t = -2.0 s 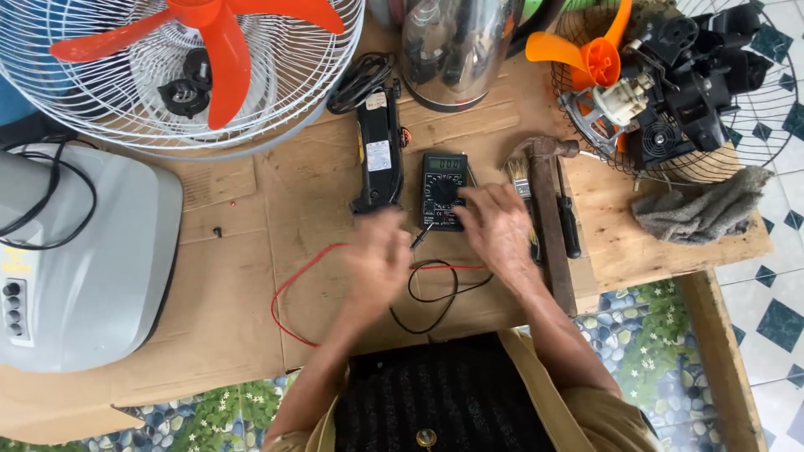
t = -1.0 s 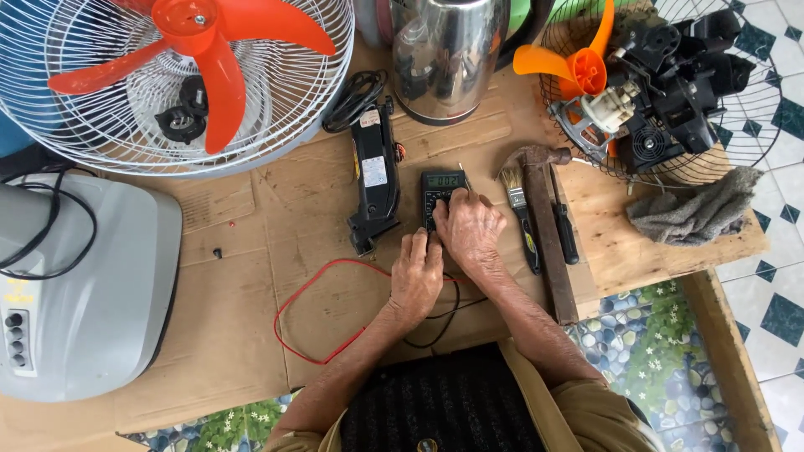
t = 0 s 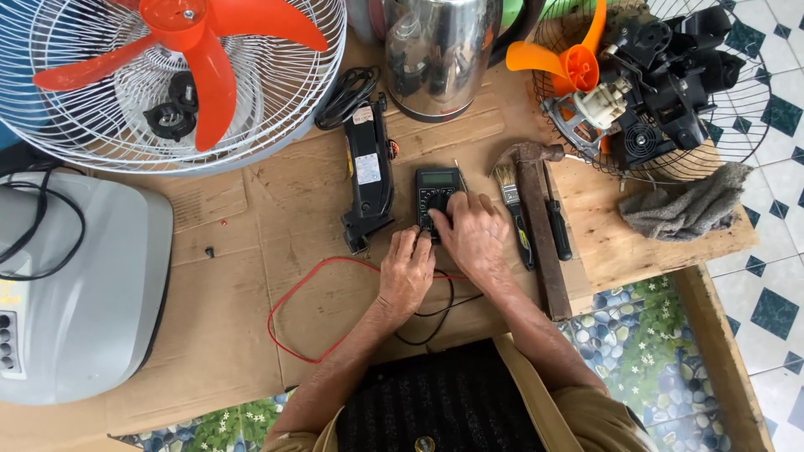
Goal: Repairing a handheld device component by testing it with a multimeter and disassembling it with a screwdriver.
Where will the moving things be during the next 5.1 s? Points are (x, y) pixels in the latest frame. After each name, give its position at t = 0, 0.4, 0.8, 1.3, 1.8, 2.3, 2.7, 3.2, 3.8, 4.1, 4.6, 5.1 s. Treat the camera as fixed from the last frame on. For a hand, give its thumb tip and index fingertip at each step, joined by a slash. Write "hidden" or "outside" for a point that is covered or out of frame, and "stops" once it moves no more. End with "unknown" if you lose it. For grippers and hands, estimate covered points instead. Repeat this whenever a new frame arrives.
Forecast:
red test probe with lead: (341, 341) (341, 341) (341, 341) (341, 341) (341, 341) (341, 341) (345, 338) (350, 334) (356, 329) (349, 328) (353, 275) (353, 273)
black test probe with lead: hidden hidden hidden hidden hidden (416, 262) (350, 282) (360, 318) (398, 282) (412, 250) (392, 269) (384, 262)
left hand: (431, 244)/(426, 238) (430, 245)/(425, 244) (430, 247)/(424, 253) (430, 246)/(424, 249) (428, 250)/(423, 247) (415, 275)/(405, 272) (359, 289)/(352, 291) (370, 327)/(361, 328) (362, 334)/(353, 317) (345, 331)/(344, 323) (344, 292)/(346, 280) (349, 286)/(347, 281)
right hand: (433, 214)/(453, 215) (435, 207)/(446, 216) (432, 209)/(446, 215) (437, 217)/(443, 194) (443, 244)/(458, 217) (470, 249)/(480, 231) (439, 270)/(438, 263) (379, 299)/(354, 291) (401, 274)/(397, 276) (418, 256)/(397, 248) (402, 273)/(391, 256) (398, 265)/(393, 255)

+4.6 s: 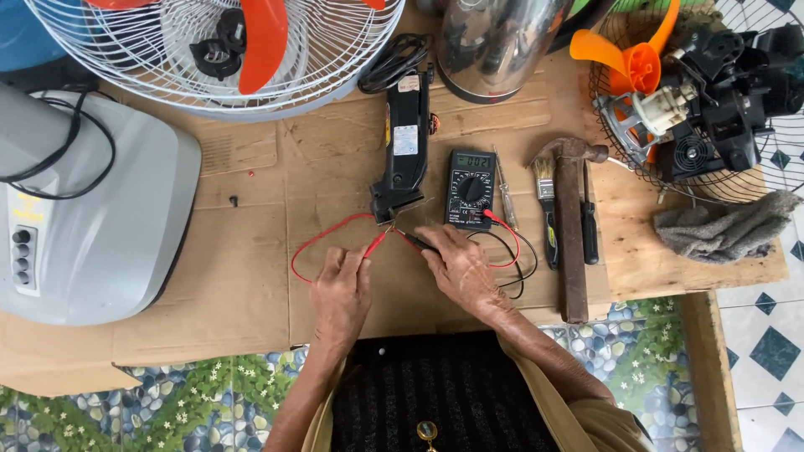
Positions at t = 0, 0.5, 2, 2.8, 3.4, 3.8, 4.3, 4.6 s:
black test probe with lead: (420, 242) (412, 234) (413, 213) stops
right hand: (423, 250)/(415, 231) (421, 241)/(416, 231) (422, 220)/(415, 210) (420, 216)/(414, 208) (418, 217)/(415, 208) (420, 220)/(416, 217) stops

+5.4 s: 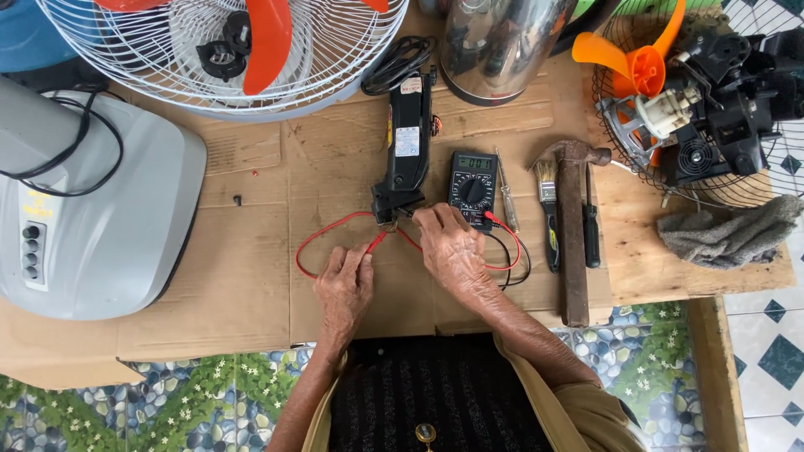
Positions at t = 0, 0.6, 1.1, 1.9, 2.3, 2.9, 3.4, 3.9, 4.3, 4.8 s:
black test probe with lead: (410, 215) (407, 215) (409, 214) (411, 218) (411, 218) (412, 216) (412, 217) (407, 238) stops
left hand: (364, 254)/(369, 247) (367, 254)/(371, 246) (372, 255)/(375, 247) (374, 258)/(378, 250) (373, 257)/(375, 249) (365, 260)/(366, 252) (363, 259)/(364, 252) (363, 259)/(364, 251) (363, 261)/(365, 252) (359, 267)/(357, 263)
right hand: (423, 230)/(417, 221) (422, 226)/(414, 219) (425, 224)/(417, 216) (428, 228)/(416, 223) (429, 228)/(417, 224) (432, 226)/(420, 221) (429, 227)/(419, 221) (424, 246)/(414, 241) stops

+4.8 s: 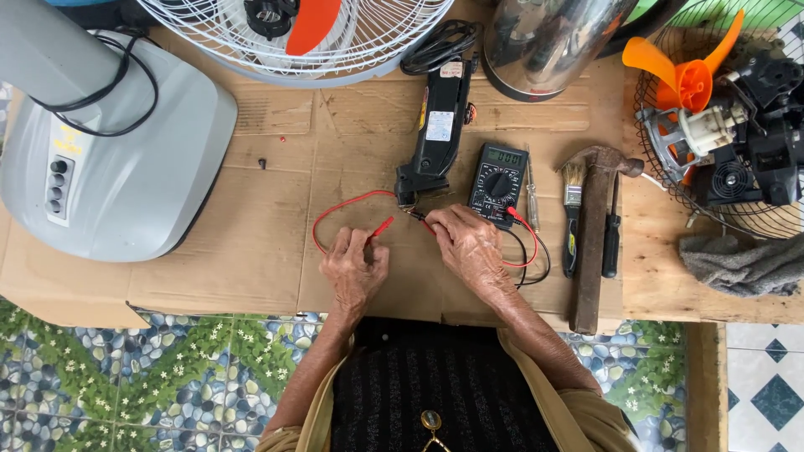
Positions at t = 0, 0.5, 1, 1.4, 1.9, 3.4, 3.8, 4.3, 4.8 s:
red test probe with lead: (381, 227) (389, 227) (388, 228) (388, 229) (389, 228) (396, 221) stops
black test probe with lead: (422, 218) (422, 217) (423, 217) (423, 216) (431, 221) (429, 197) stops
left hand: (373, 242)/(371, 238) (379, 240)/(380, 238) (379, 242)/(378, 240) (379, 243)/(379, 241) (380, 243)/(380, 239) (386, 234)/(387, 229) stops
right hand: (437, 226)/(429, 223) (436, 225)/(430, 222) (437, 224)/(431, 221) (438, 224)/(431, 221) (450, 226)/(442, 224) (440, 209)/(434, 200) stops

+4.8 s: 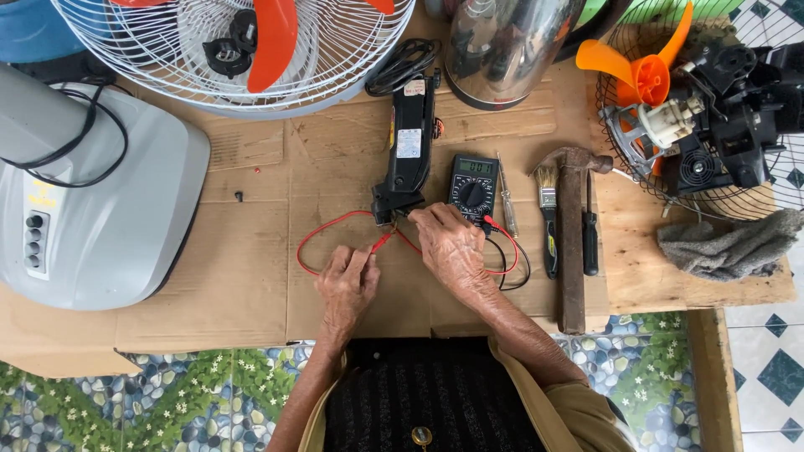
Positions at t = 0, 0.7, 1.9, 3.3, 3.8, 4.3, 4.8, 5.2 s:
black test probe with lead: (407, 215) (408, 215) (410, 227) (413, 215) (415, 215) (413, 235) stops
right hand: (422, 226)/(413, 218) (424, 225)/(414, 218) (425, 233)/(416, 233) (428, 219)/(418, 219) (429, 220)/(420, 220) (429, 237)/(420, 237) stops

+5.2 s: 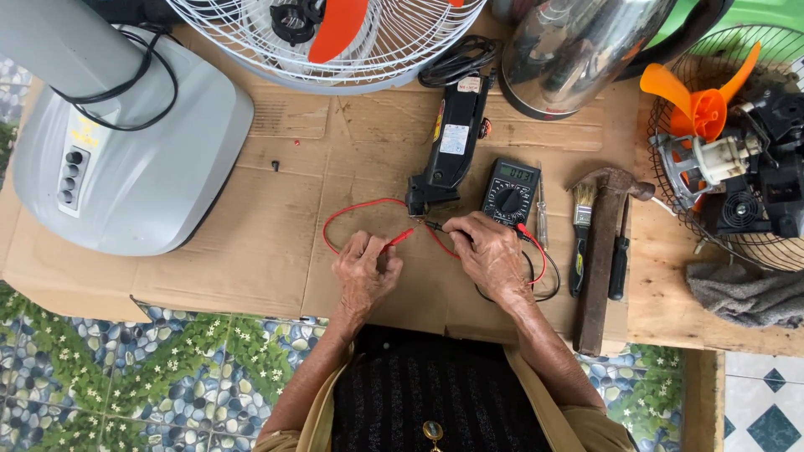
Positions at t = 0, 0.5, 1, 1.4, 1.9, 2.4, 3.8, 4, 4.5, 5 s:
black digital multimeter: (509, 198) (509, 198) (509, 198) (509, 198) (509, 198) (509, 198) (509, 198) (509, 199) (534, 198) (437, 188)
red test probe with lead: (398, 239) (399, 236) (404, 233) (403, 232) (404, 235) (392, 244) (291, 195) stops
black test probe with lead: (438, 226) (443, 227) (442, 210) (442, 211) (441, 209) (447, 228) (313, 217) stops
left hand: (390, 249)/(389, 245) (389, 246)/(390, 244) (392, 243)/(392, 240) (392, 243)/(393, 239) (395, 243)/(394, 240) (380, 258)/(384, 250) (496, 210)/(482, 182) (501, 213)/(475, 207) (502, 225)/(497, 193) (427, 215)/(416, 176)
right hand: (454, 231)/(446, 229) (461, 233)/(453, 231) (458, 216)/(448, 215) (456, 217)/(447, 216) (453, 215)/(446, 214) (452, 241)/(447, 227) (501, 245)/(529, 230) (502, 244)/(528, 228) (516, 241)/(541, 231) (444, 239)/(465, 210)

